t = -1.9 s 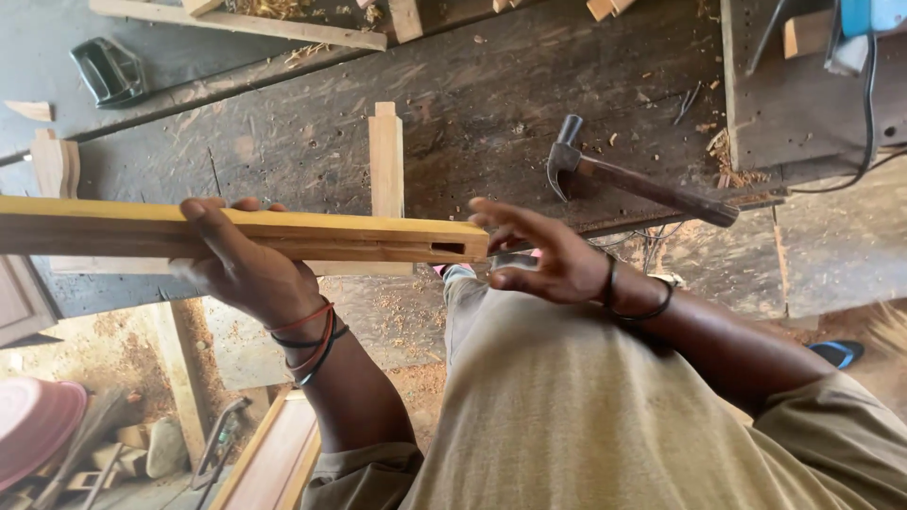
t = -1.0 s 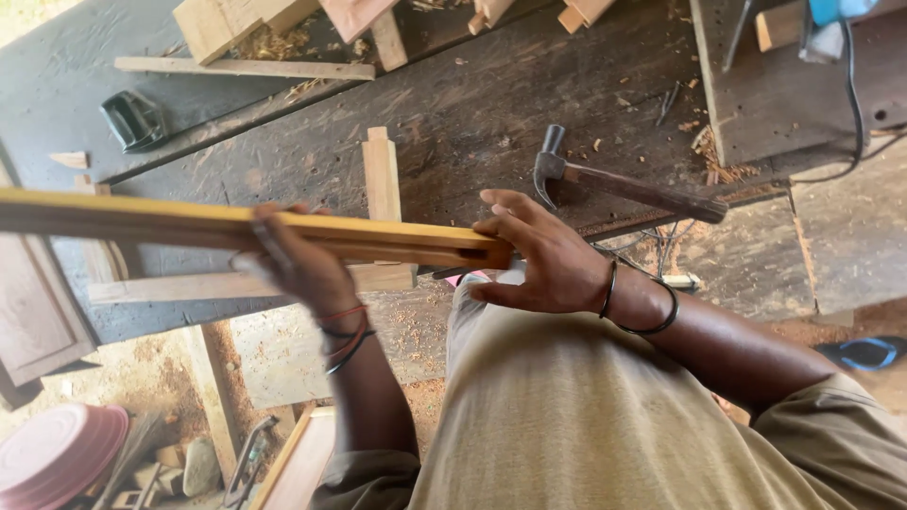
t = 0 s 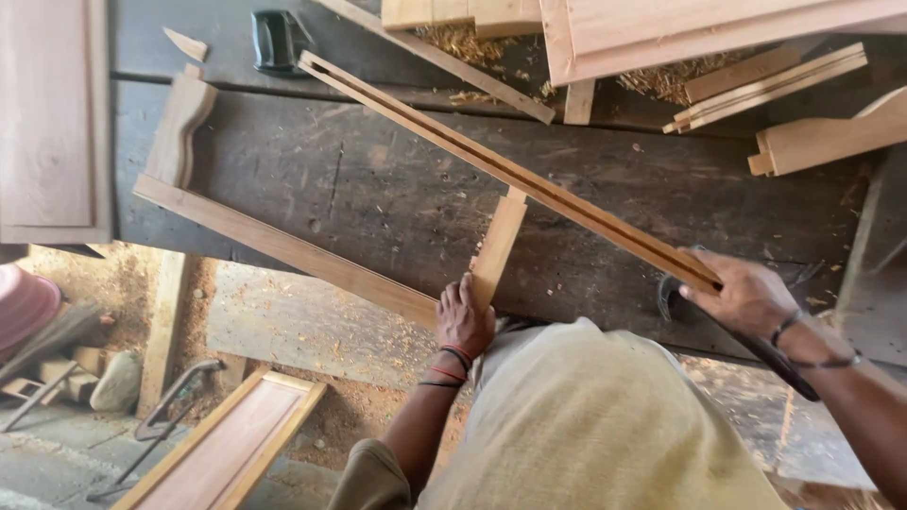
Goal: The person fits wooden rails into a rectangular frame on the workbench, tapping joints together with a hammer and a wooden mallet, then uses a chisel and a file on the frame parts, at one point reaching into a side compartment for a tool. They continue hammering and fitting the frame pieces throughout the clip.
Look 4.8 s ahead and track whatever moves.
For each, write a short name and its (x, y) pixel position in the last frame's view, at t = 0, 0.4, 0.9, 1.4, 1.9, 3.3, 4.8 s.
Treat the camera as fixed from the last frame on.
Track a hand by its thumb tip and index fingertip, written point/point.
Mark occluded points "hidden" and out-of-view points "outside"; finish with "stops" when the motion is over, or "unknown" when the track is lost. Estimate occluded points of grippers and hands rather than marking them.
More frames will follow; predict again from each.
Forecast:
partly assembled wooden frame: (291, 251) (330, 252) (335, 276) (310, 277) (297, 242) (692, 204) hidden
left hand: (491, 310)/(465, 273) (492, 321)/(468, 281) (500, 336)/(426, 338) (473, 326)/(459, 320) (476, 317)/(464, 309) (556, 350)/(554, 333) (729, 290)/(763, 225)
right hand: (681, 291)/(684, 248) (682, 235)/(672, 196) (635, 229)/(633, 183) (529, 236)/(499, 225) (528, 230)/(497, 224) (824, 403)/(865, 364) outside/(782, 473)

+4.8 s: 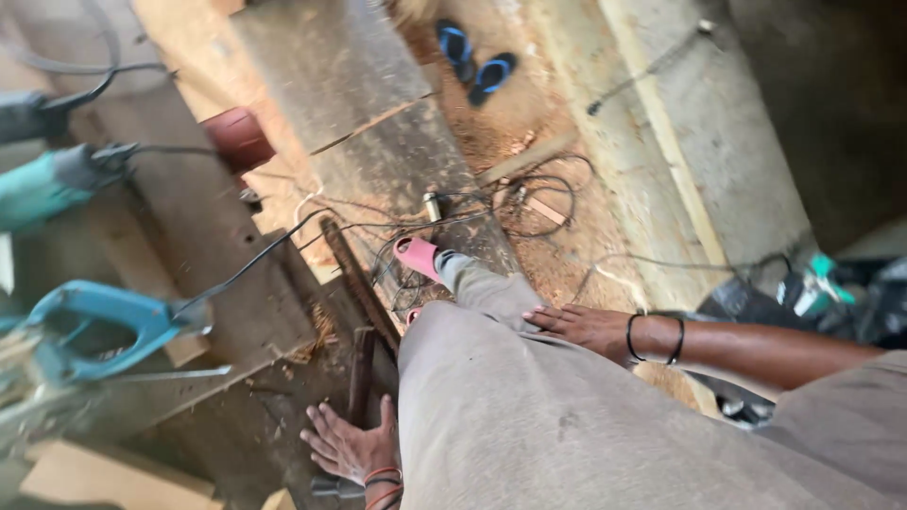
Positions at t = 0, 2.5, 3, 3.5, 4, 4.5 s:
wooden-handled chisel: hidden outside outside outside (443, 150) (408, 255)
right hand: (599, 377)/(527, 328) outside outside outside (450, 158)/(438, 140) (391, 263)/(390, 261)

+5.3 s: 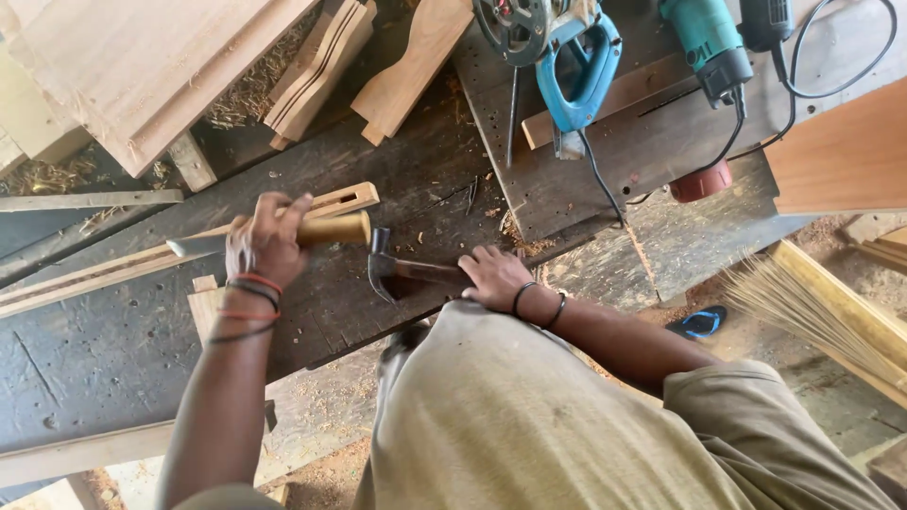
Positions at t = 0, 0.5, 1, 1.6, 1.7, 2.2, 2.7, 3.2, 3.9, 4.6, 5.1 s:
long grooved wooden rail: (99, 276) (114, 258) stops
claw hammer: (429, 272) (457, 252) (485, 239) (486, 248) (487, 249) (486, 248) (483, 209) (347, 209) (337, 220) (342, 186) (383, 146)
wooden-handled chisel: (276, 235) (295, 212) (268, 230) (286, 233) (296, 235) (307, 237) (312, 238) (313, 237) (315, 236) (238, 245) (233, 278)
left hand: (309, 244)/(311, 203) (311, 211)/(328, 191) (296, 236)/(301, 202) (333, 215)/(317, 215) (343, 218)/(325, 218) (351, 219)/(334, 220) (353, 218)/(336, 223) (353, 231)/(338, 226) (353, 221)/(341, 228) (287, 240)/(272, 211) (259, 238)/(225, 253)
right hand: (463, 296)/(465, 264) (492, 279)/(505, 260) (524, 259)/(535, 237) (530, 259)/(534, 244) (531, 259)/(535, 245) (529, 258)/(536, 246) (515, 236)/(530, 224) (413, 223)/(426, 180) (407, 229)/(420, 182) (412, 206)/(429, 164) (439, 197)/(455, 165)

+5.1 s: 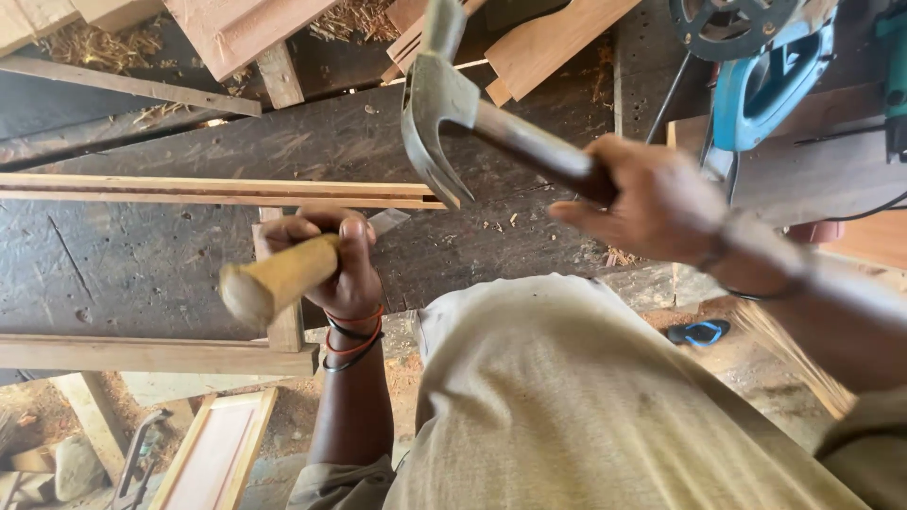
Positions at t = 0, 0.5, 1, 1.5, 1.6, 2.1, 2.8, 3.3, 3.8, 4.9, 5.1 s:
long grooved wooden rail: (156, 190) (209, 215) (286, 234) (246, 231) stops
claw hammer: (510, 135) (454, 153) (477, 173) (563, 162) (573, 165) (578, 165) (573, 168) (576, 170) (576, 169) (553, 234) (538, 275)
wooden-handled chisel: (315, 259) (334, 415) (390, 401) (386, 286) (399, 273) (417, 254) (415, 249) (414, 251) (407, 252) (448, 307) (446, 294)
left hand: (353, 220)/(309, 227) (348, 364)/(325, 379) (406, 355)/(382, 369) (409, 276)/(386, 273) (420, 265)/(387, 246) (439, 247)/(389, 211) (438, 241)/(385, 209) (441, 244)/(387, 213) (438, 242)/(408, 228) (486, 284)/(473, 280) (475, 273)/(468, 269)
right hand: (560, 216)/(587, 181) (486, 212)/(502, 186) (512, 227)/(523, 207) (608, 196)/(624, 173) (616, 191)/(631, 167) (618, 194)/(631, 162) (612, 198)/(622, 167) (614, 200)/(624, 169) (612, 197)/(622, 168) (622, 280)/(636, 223) (621, 310)/(631, 248)

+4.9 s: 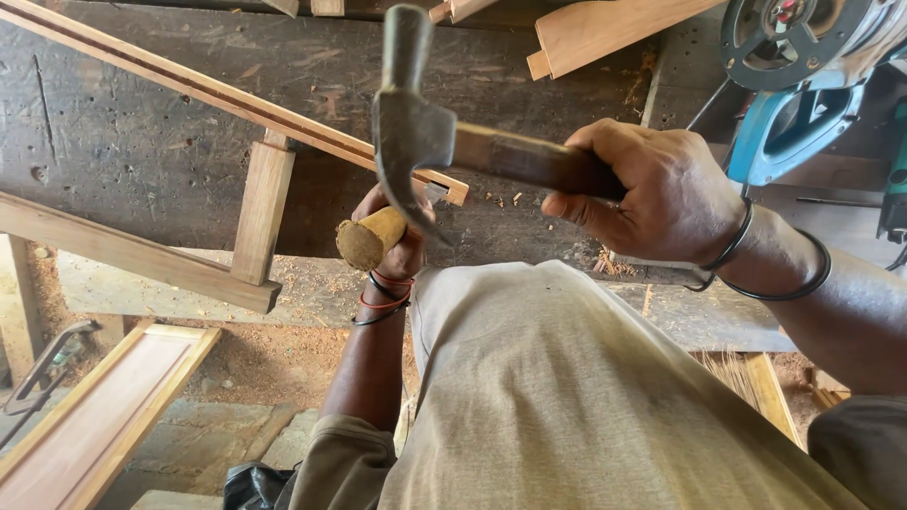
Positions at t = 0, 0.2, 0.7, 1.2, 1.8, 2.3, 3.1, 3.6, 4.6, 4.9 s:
claw hammer: (496, 152) (483, 177) (493, 201) (505, 208) (506, 218) (499, 219) (487, 231) (480, 237) (471, 252) (478, 210)
wooden-handled chisel: (385, 227) (390, 227) (422, 198) (410, 208) (402, 215) (400, 215) (394, 208) (396, 208) (400, 205) (400, 198)
left hand: (428, 213)/(418, 209) (423, 214)/(418, 210) (432, 230)/(420, 207) (426, 230)/(420, 210) (441, 210)/(425, 214) (437, 210)/(423, 211) (438, 193)/(424, 196) stops
right hand: (547, 210)/(573, 162) (538, 231)/(561, 177) (529, 255)/(549, 192) (532, 259)/(551, 193) (531, 259)/(546, 189) (524, 260)/(541, 192) (517, 261)/(536, 189) (513, 260)/(534, 193) (509, 270)/(532, 203) (504, 245)/(537, 193)

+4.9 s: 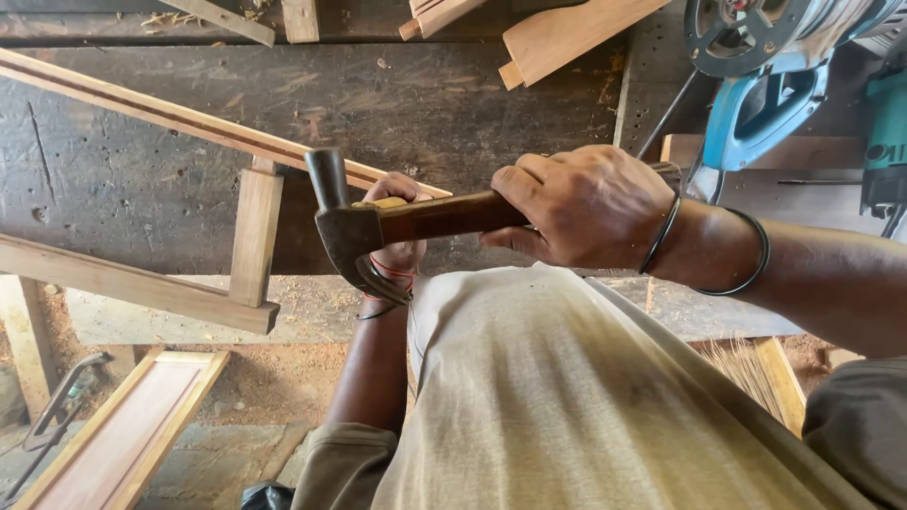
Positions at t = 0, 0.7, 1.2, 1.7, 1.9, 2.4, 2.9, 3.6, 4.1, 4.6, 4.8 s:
claw hammer: (432, 218) (428, 225) (450, 197) (527, 187) (530, 185) (539, 201) stops
wooden-handled chisel: (388, 204) (387, 201) (395, 217) (401, 214) (410, 215) (352, 194) (420, 97) (445, 83) (437, 99) stops
left hand: (426, 195)/(415, 199) (423, 194)/(413, 199) (428, 204)/(418, 191) (443, 190)/(428, 195) (449, 191)/(433, 196) (412, 175)/(375, 163) (468, 124)/(460, 95) (458, 123)/(464, 82) (362, 206)/(346, 178) (370, 209)/(349, 182) (390, 194)/(372, 168)
right hand: (487, 246)/(516, 190) (489, 249)/(519, 199) (500, 230)/(529, 196) (546, 218)/(568, 201) (545, 214)/(564, 196) (548, 215)/(562, 191) (568, 221)/(586, 188) (654, 140)/(675, 146) (659, 131)/(672, 149) (649, 133)/(653, 165) (648, 140)/(652, 170)

